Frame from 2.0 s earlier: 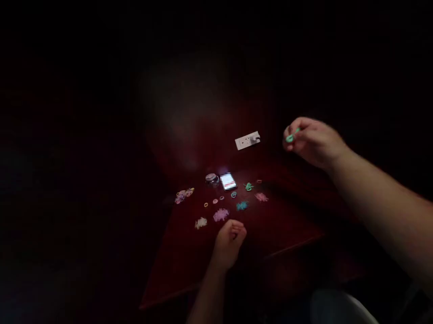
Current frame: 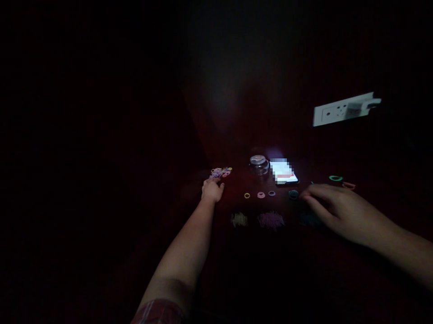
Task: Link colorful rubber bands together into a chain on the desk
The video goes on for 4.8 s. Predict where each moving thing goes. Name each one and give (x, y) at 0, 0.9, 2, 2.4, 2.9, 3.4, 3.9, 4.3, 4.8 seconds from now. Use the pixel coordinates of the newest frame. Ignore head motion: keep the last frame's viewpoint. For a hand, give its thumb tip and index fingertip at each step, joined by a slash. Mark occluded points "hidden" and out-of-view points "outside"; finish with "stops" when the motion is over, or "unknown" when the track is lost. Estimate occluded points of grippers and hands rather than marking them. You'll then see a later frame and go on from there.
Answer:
left hand: (223, 183)/(220, 180) (224, 182)/(224, 177) (284, 199)/(290, 200) (284, 202)/(286, 199) (284, 203)/(287, 198) (281, 203)/(284, 205) (280, 206)/(279, 204) stops
right hand: (304, 198)/(305, 206) (306, 197)/(305, 204) (283, 202)/(277, 201) (289, 202)/(286, 202) (290, 203)/(290, 207) (283, 209)/(291, 213) (292, 202)/(289, 198) (343, 181)/(332, 179) (340, 185)/(327, 183)

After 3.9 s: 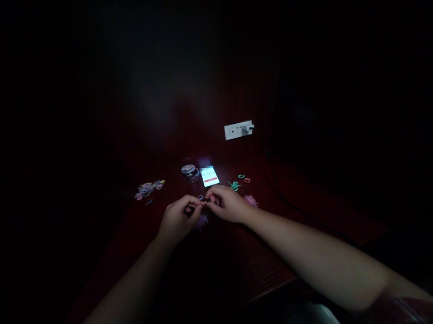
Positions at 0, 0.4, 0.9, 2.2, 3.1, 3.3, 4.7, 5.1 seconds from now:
green rubber band: (242, 176) (242, 176) (238, 178) (234, 181) stops
peach rubber band: (204, 203) (202, 204) (203, 205) (200, 204) (208, 206) (208, 206) (209, 212) (207, 210)
left hand: (202, 207)/(201, 205) (200, 206)/(200, 205) (201, 206)/(201, 205) (198, 206)/(199, 205) (207, 209)/(205, 207) (207, 208)/(204, 207) (209, 217)/(208, 214) (207, 213)/(205, 212)
right hand: (210, 201)/(208, 198) (244, 177)/(240, 177) (244, 180)/(238, 180) (242, 181)/(233, 181) (208, 207)/(208, 208) (209, 209)/(208, 209) (210, 211)/(215, 211) (209, 214)/(207, 211)

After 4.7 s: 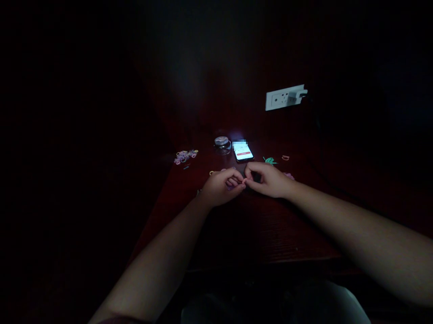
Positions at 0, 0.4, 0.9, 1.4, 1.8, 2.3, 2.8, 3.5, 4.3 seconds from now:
peach rubber band: (245, 182) (243, 180) (243, 178) (243, 179) (244, 173) (242, 179) (252, 168) (271, 161) (286, 156)
left hand: (244, 186)/(243, 183) (242, 182)/(240, 181) (241, 183)/(244, 178) (239, 178)/(240, 178) (238, 178)/(238, 178) (240, 179)/(241, 180) (238, 179)/(236, 181) stops
right hand: (246, 181)/(251, 182) (245, 183)/(242, 181) (244, 181)/(245, 182) (243, 183)/(246, 184) (246, 174)/(247, 177) (244, 179)/(245, 182) (255, 165)/(255, 169) unknown

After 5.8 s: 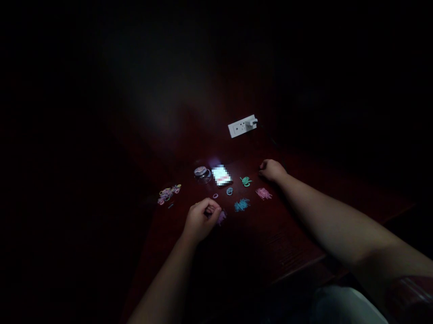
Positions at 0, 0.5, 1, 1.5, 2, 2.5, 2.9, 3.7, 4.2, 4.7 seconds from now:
left hand: (219, 209)/(218, 211) (219, 208)/(218, 211) (219, 208)/(218, 211) (219, 208)/(218, 210) (219, 208)/(219, 210) (216, 206)/(216, 207) (188, 198)/(190, 194) (174, 211)/(175, 206) (167, 206)/(166, 206) (165, 203)/(167, 206)
right hand: (261, 173)/(261, 170) (260, 174)/(260, 168) (263, 170)/(260, 167) (262, 170)/(259, 166) (262, 174)/(260, 173) (258, 171)/(260, 173) (252, 165)/(253, 167) (247, 170)/(249, 173) (245, 172)/(247, 174) (236, 177)/(238, 181)

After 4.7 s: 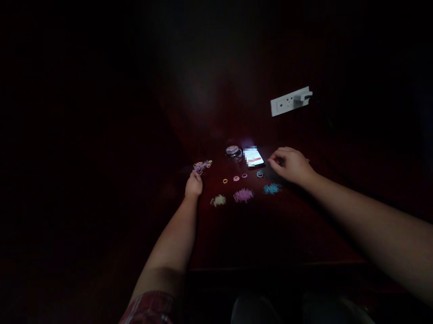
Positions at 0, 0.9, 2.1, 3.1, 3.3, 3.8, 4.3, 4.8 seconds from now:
thin blue rubber band: (199, 176) hidden (250, 186) stops
left hand: (198, 174)/(200, 177) (244, 189)/(243, 190) (246, 189)/(247, 189) (249, 189)/(250, 189) stops
right hand: (270, 160)/(272, 164) (250, 187)/(253, 193) (254, 187)/(259, 190) stops

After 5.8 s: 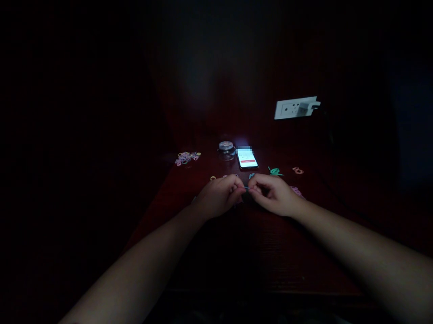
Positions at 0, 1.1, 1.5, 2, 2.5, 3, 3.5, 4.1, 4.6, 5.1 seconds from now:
thin blue rubber band: (246, 189) (257, 173) (262, 186) (262, 188) hidden hidden hidden hidden hidden hidden
thin pale rubber band: hidden hidden hidden hidden hidden (241, 174) (250, 179) (246, 179) (245, 185) (246, 186)
left hand: (244, 190)/(241, 192) (229, 179)/(231, 178) (201, 178)/(193, 171) (192, 171)/(188, 168) (192, 173)/(190, 168) (231, 181)/(240, 175) (238, 187)/(247, 185) (241, 184)/(246, 174) (242, 187)/(244, 183) (244, 188)/(244, 188)
right hand: (250, 193)/(253, 195) (261, 175)/(260, 178) (264, 184)/(266, 187) (267, 188)/(267, 190) (269, 175)/(264, 175) (255, 181)/(253, 174) (255, 180)/(254, 182) (252, 184)/(250, 186) (251, 186)/(249, 189) (250, 188)/(249, 190)

